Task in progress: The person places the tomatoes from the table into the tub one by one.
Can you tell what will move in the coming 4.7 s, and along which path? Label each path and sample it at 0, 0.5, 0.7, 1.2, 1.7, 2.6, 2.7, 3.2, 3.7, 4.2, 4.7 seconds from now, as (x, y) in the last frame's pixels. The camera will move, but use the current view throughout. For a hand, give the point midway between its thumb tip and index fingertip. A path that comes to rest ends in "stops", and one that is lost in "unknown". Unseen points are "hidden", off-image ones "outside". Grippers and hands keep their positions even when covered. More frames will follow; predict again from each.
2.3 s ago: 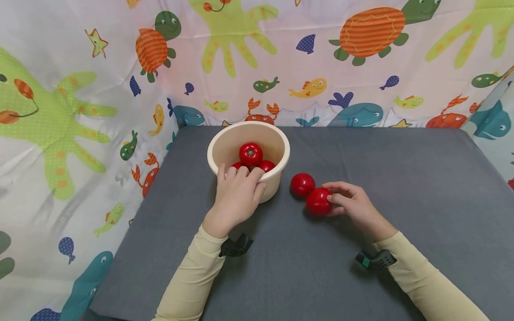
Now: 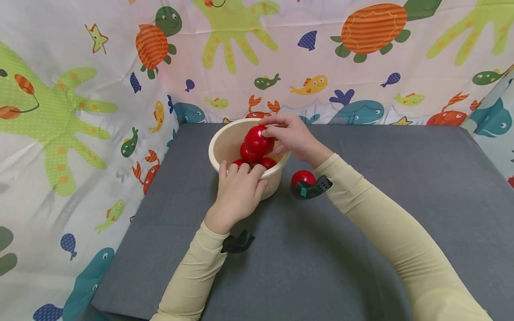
right hand: (262, 128) (267, 129) (268, 129) (292, 121) (324, 134) (309, 169) (307, 170) (303, 173) (303, 174) (304, 172) (309, 167)

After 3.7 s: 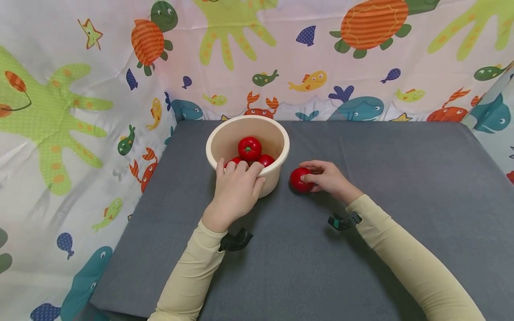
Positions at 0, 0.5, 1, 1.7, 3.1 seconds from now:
red tomato: (302, 180) (303, 179) (305, 174) (310, 142) (252, 136)
right hand: (302, 171) (303, 170) (307, 165) (312, 132) (255, 126)

